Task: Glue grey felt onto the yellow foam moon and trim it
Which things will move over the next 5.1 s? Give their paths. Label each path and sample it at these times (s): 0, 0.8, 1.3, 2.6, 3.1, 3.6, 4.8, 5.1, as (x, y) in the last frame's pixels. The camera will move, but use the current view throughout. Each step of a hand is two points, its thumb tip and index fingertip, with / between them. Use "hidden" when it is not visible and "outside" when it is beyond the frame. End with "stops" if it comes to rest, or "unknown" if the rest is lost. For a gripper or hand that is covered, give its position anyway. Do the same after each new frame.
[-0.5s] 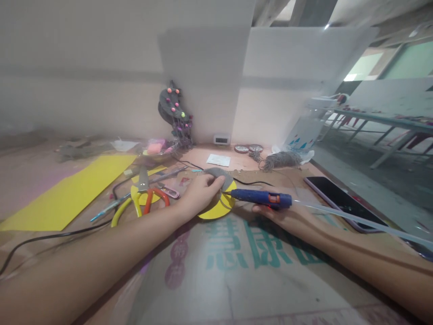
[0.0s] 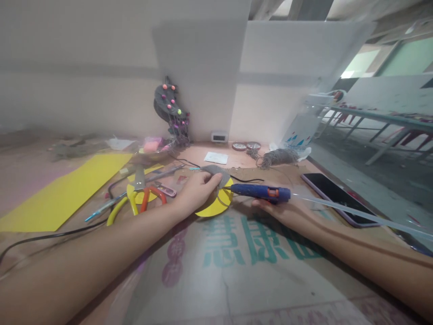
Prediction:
blue hot glue gun: hidden (266, 188) hidden (268, 183) (266, 181) (250, 148) (231, 151) (231, 151)
yellow and grey foam moon: (221, 193) (222, 192) (223, 191) (224, 191) (225, 190) (228, 194) (227, 193) (229, 197)
grey yarn strand: (223, 201) (223, 201) (223, 201) (223, 201) (223, 201) (223, 201) (236, 200) (240, 189)
left hand: (223, 174)/(214, 192) (222, 173)/(214, 190) (221, 173)/(214, 189) (222, 174)/(214, 190) (223, 174)/(213, 191) (227, 179)/(216, 195) (225, 177)/(216, 194) (230, 184)/(219, 201)

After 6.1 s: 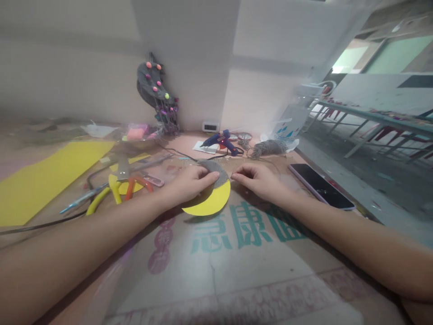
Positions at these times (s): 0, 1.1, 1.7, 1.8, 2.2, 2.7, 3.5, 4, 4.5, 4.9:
yellow and grey foam moon: (220, 188) (220, 182) (221, 185) (221, 185) (219, 185) (224, 182) (226, 180) (224, 181) (230, 182) (232, 183)
grey yarn strand: (231, 177) (237, 174) (233, 172) (233, 173) (233, 175) (236, 171) (237, 168) (236, 169) hidden hidden
left hand: (221, 174)/(209, 190) (217, 166)/(207, 184) (223, 177)/(218, 179) (222, 176)/(217, 179) (220, 170)/(214, 182) (221, 171)/(214, 184) (220, 172)/(217, 183) (218, 172)/(215, 184) (221, 175)/(221, 153) (224, 181)/(228, 173)
right hand: (233, 176)/(234, 181) (242, 164)/(240, 168) (229, 181)/(233, 191) (228, 182)/(232, 192) (228, 184)/(232, 194) (230, 177)/(234, 187) (231, 174)/(234, 184) (230, 175)/(234, 186) (228, 174)/(235, 184) (222, 151)/(231, 159)

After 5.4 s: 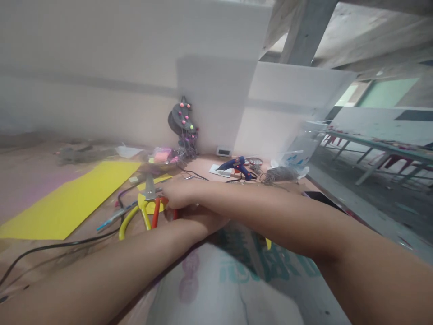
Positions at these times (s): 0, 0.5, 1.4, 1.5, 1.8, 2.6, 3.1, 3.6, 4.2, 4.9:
yellow and grey foam moon: (252, 206) (251, 204) (255, 200) (260, 203) (252, 212) (249, 220) (255, 217) (253, 199) (252, 209) (252, 208)
small pink thread snips: (177, 181) (176, 155) (291, 214) (290, 224) (272, 242) (254, 219) (258, 216) (261, 204) (285, 211) (278, 193)
right hand: (167, 212)/(169, 208) (186, 163)/(181, 165) (269, 209)/(269, 204) (271, 214)/(268, 210) (267, 229)/(257, 227) (261, 223)/(253, 215) (263, 221)/(254, 210) (263, 214)/(256, 198) (270, 209)/(271, 209) (276, 198)/(271, 202)

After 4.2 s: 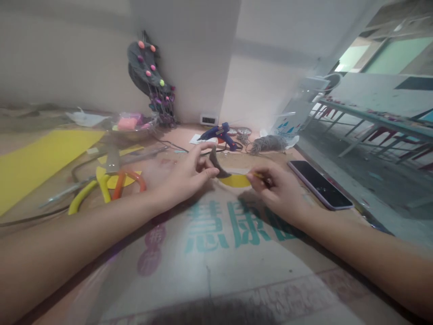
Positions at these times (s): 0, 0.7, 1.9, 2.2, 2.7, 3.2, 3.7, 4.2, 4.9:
yellow and grey foam moon: (229, 179) (228, 178) (223, 195) stops
small pink thread snips: (265, 180) (259, 161) (238, 190) stops
left hand: (217, 169)/(217, 149) (221, 168)/(220, 168) (225, 182)/(232, 176) (224, 182)/(232, 178) (225, 182)/(232, 181) (226, 182)/(232, 180) (224, 181)/(232, 177) stops
right hand: (249, 178)/(250, 178) (255, 166)/(251, 171) (237, 195)/(230, 187) (236, 196)/(229, 189) (235, 198)/(228, 191) (237, 194)/(230, 189) stops

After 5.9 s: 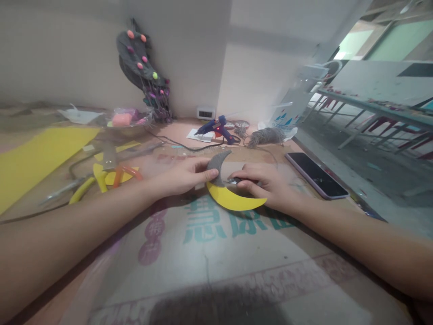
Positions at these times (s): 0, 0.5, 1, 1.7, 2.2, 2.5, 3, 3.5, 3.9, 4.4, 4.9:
yellow and grey foam moon: (217, 190) (217, 190) (217, 191) (217, 189) (220, 189) (222, 189) (219, 190) (216, 193) (219, 184) (222, 184) (215, 170)
small pink thread snips: (234, 181) (233, 184) (233, 184) (234, 177) (234, 174) (233, 171) (248, 158) (191, 144) (135, 162) stops
right hand: (237, 184)/(229, 181) (235, 186)/(227, 183) (234, 188)/(227, 184) (237, 183)/(230, 174) (234, 180)/(229, 169) (236, 178)/(229, 168) (246, 163)/(242, 157) (197, 150)/(188, 142) (197, 136)/(191, 137) (220, 170)/(226, 179) (223, 166)/(229, 175)

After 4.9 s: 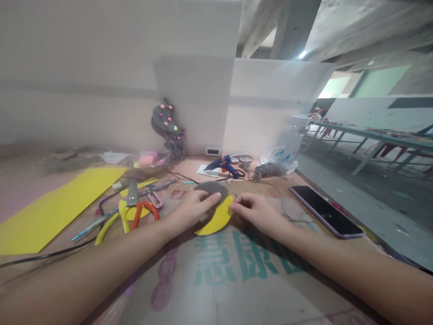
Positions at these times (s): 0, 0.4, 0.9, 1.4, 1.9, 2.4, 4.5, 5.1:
blue hot glue gun: (223, 164) (223, 164) (223, 164) (223, 164) (222, 163) (241, 159) (226, 164) (226, 164)
yellow and grey foam moon: (223, 207) (221, 205) (215, 201) (217, 200) (217, 200) (218, 200) (218, 205) (217, 205)
grey yarn strand: (233, 198) (234, 200) (232, 209) stops
left hand: (223, 194)/(213, 209) (222, 193)/(210, 208) (217, 187)/(208, 202) (216, 188)/(208, 201) (217, 189)/(208, 202) (217, 189)/(209, 202) (221, 194)/(208, 208) (220, 195)/(209, 208)
right hand: (229, 203)/(236, 211) (232, 204)/(227, 191) (231, 219)/(222, 201) (240, 178)/(238, 170) (222, 172)/(224, 168) (234, 168)/(236, 171) unknown

